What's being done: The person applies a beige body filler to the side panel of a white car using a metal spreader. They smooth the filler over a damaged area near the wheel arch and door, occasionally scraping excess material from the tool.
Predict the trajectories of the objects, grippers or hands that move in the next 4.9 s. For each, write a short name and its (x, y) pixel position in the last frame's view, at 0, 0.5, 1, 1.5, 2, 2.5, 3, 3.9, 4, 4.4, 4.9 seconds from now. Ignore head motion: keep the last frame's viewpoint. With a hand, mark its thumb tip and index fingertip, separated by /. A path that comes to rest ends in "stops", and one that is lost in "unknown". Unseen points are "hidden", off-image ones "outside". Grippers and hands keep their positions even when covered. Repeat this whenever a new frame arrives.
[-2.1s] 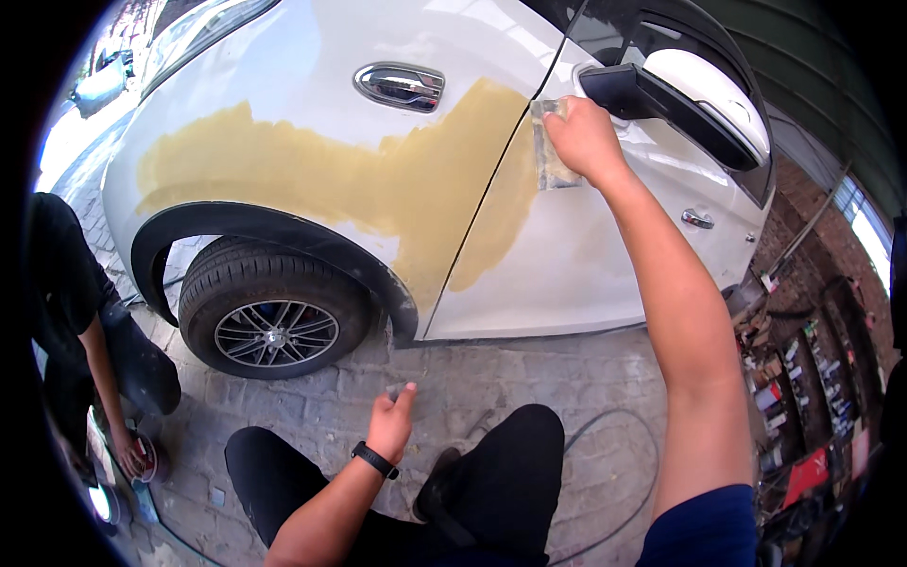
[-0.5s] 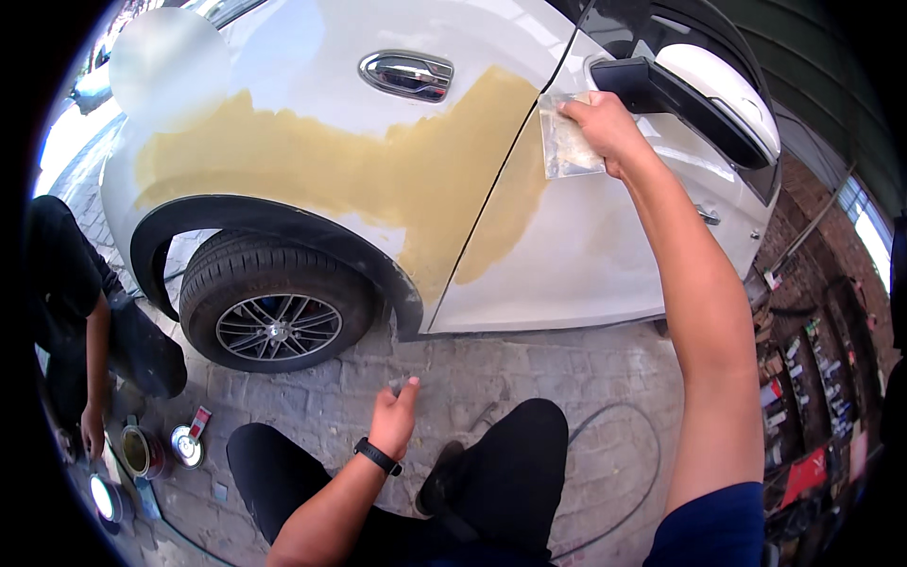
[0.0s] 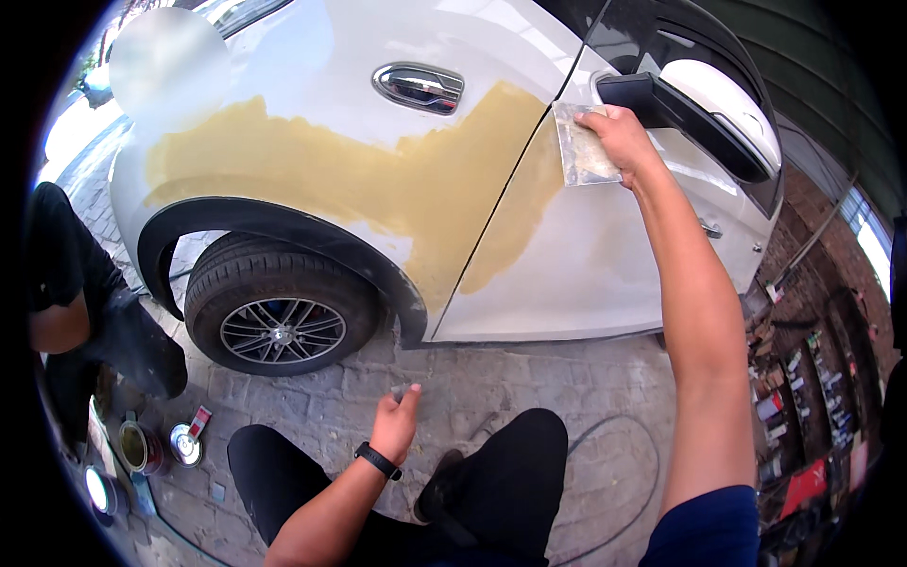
silver metal spreader: (587, 145) (575, 267) (395, 375) (323, 401) (311, 397) (306, 388) (316, 440) (334, 430) (332, 436) (322, 402) (335, 356)
left hand: (414, 386)/(413, 409) (427, 365)/(431, 386) (352, 378)/(354, 359) (304, 425)/(301, 420) (299, 424)/(305, 427) (292, 427)/(294, 421) (287, 427)/(288, 421) (284, 435)/(287, 433) (280, 432)/(284, 432) (284, 428)/(296, 429) (324, 449)/(332, 452)
right hand: (569, 121)/(569, 131) (554, 267)/(548, 267) (396, 348)/(378, 351) (315, 387)/(308, 375) (311, 389)/(302, 386) (306, 377)/(299, 367) (303, 424)/(290, 416) (324, 413)/(317, 407) (322, 421)/(317, 412) (326, 394)/(319, 389) (347, 349)/(337, 347)

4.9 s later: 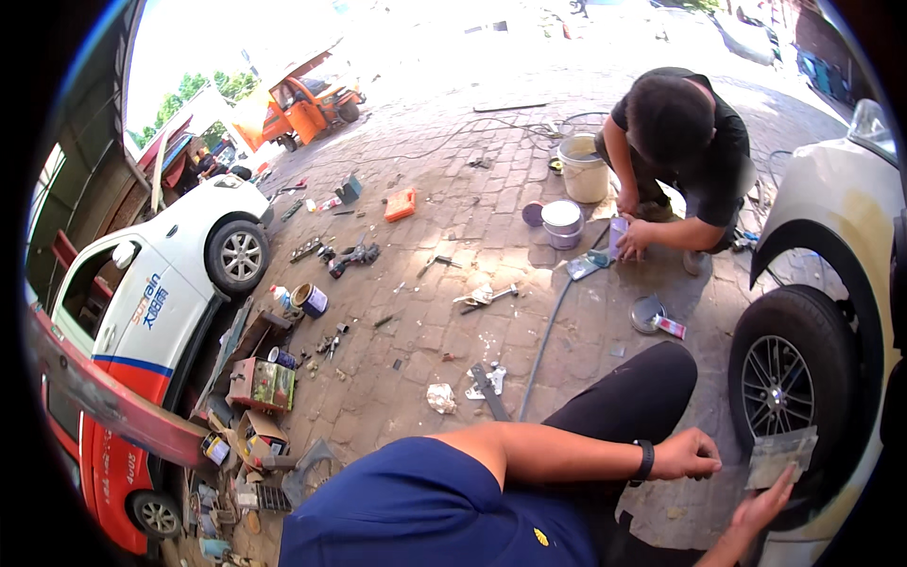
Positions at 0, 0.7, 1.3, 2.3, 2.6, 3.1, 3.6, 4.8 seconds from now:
silver metal spreader: (781, 458) (763, 460) (777, 524) (749, 511) (729, 501) (721, 491) (741, 516) (719, 489)
dark filler-stained metal spreader: (781, 458) (757, 462) (742, 463) (720, 495) (700, 489) (695, 483) (717, 499) (736, 493)
left hand: (720, 467)/(712, 473) (741, 446)/(743, 456) (734, 449)/(744, 445) (708, 494)/(738, 486) (691, 500)/(720, 489) (683, 497)/(701, 499) (729, 486)/(736, 484) (694, 502)/(708, 502)
right hand: (790, 467)/(786, 457) (765, 475)/(767, 462) (775, 521)/(787, 514) (749, 504)/(754, 496) (729, 495)/(730, 488) (713, 494)/(710, 490) (746, 511)/(752, 492) (718, 490)/(717, 482)

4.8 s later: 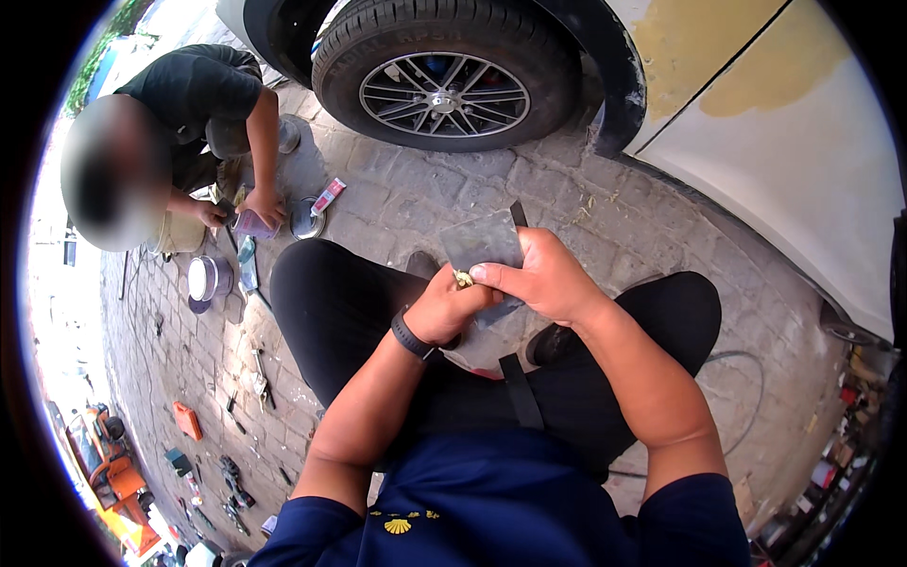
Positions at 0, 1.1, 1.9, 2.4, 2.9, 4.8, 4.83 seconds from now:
silver metal spreader: (485, 258) (554, 204) (555, 206) (568, 196) (581, 185) (547, 210) (547, 212)
dark filler-stained metal spreader: (516, 220) (463, 214) (471, 227) (462, 229) (469, 225) (480, 199) (481, 198)
left hand: (492, 290)/(507, 264) (415, 210)/(446, 198) (459, 249)/(460, 209) (458, 255)/(459, 214) (463, 245)/(462, 208) (432, 233)/(454, 219) (438, 235)/(458, 219)
right hand: (482, 265)/(475, 255) (547, 194)/(542, 188) (551, 194)/(544, 181) unknown

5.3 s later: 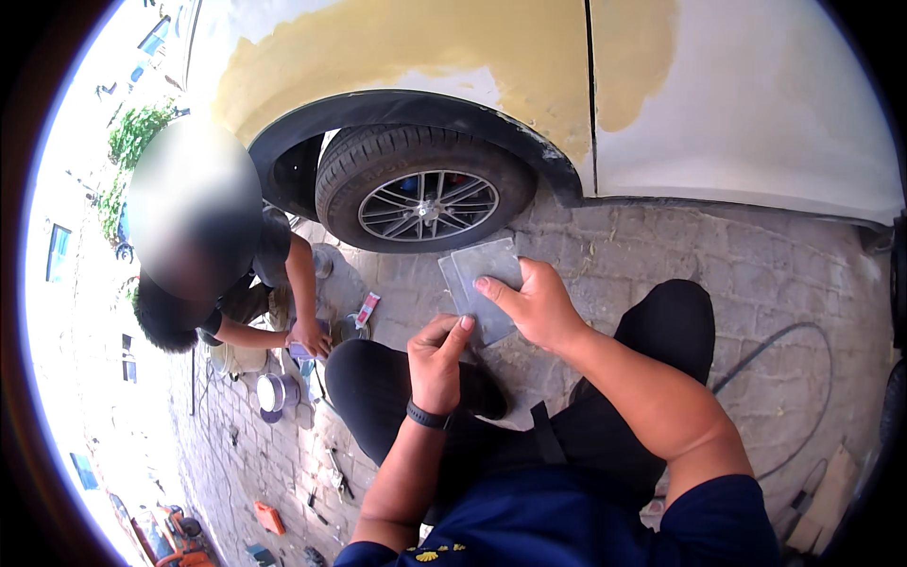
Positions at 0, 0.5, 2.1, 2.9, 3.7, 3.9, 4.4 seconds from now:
silver metal spreader: (490, 288) (499, 312) (493, 283) (503, 290) (450, 94) (415, 77) (407, 166)
left hand: (469, 324)/(475, 324) (362, 285)/(369, 258) unknown
right hand: (483, 284)/(486, 286) (489, 307)/(501, 302) (487, 277)/(492, 272) (494, 281)/(503, 274) (453, 90)/(458, 72) (421, 75)/(425, 60) (427, 148)/(425, 144)

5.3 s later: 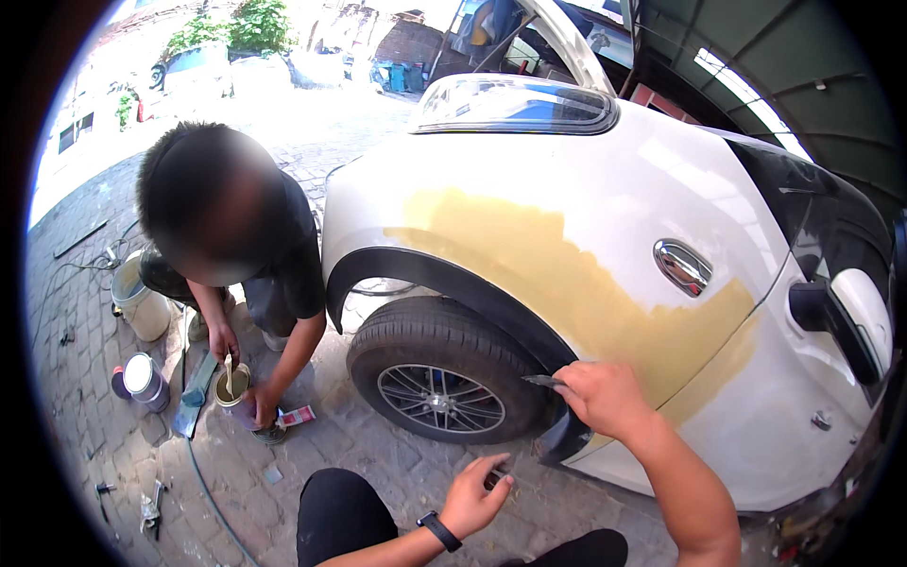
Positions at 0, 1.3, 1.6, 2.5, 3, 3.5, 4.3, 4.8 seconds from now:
silver metal spreader: (546, 381) (551, 298) (550, 292) (575, 313) (602, 361) (550, 494) (624, 396) (618, 391)
left hand: (508, 479)/(505, 457) (519, 463)/(511, 435) (518, 463)/(511, 437) (513, 468)/(506, 440) (515, 470)/(509, 446) (533, 504)/(526, 507) (519, 493)/(516, 469) (519, 492)/(516, 470)
right hand: (562, 387)/(564, 381) (554, 292)/(563, 282) (552, 286)/(558, 276) (580, 307)/(587, 298) (610, 363)/(618, 356) (552, 489)/(547, 481) (632, 401)/(639, 397) (627, 397)/(633, 395)

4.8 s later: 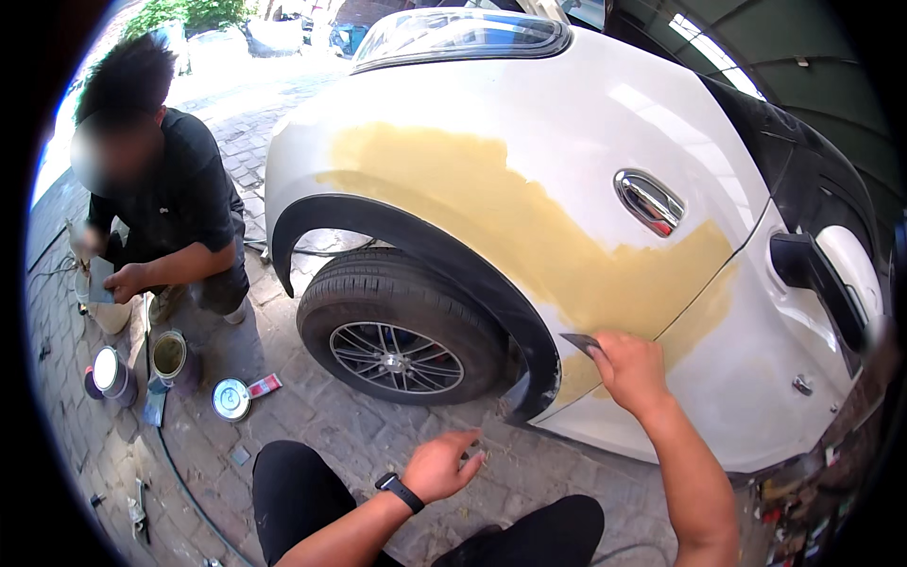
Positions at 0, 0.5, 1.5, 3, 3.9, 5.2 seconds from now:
silver metal spreader: (582, 344) (564, 300) (525, 242) (438, 378) (494, 442) (467, 105)
left hand: (482, 458)/(477, 434) (482, 456)/(478, 432) (490, 453)/(484, 431) (415, 396)/(420, 396) (450, 410)/(457, 414) (467, 407)/(475, 405)
right hand: (593, 352)/(599, 349) (576, 306)/(581, 297) (530, 236)/(544, 223) (432, 364)/(433, 354) (495, 435)/(495, 424) (466, 92)/(480, 86)

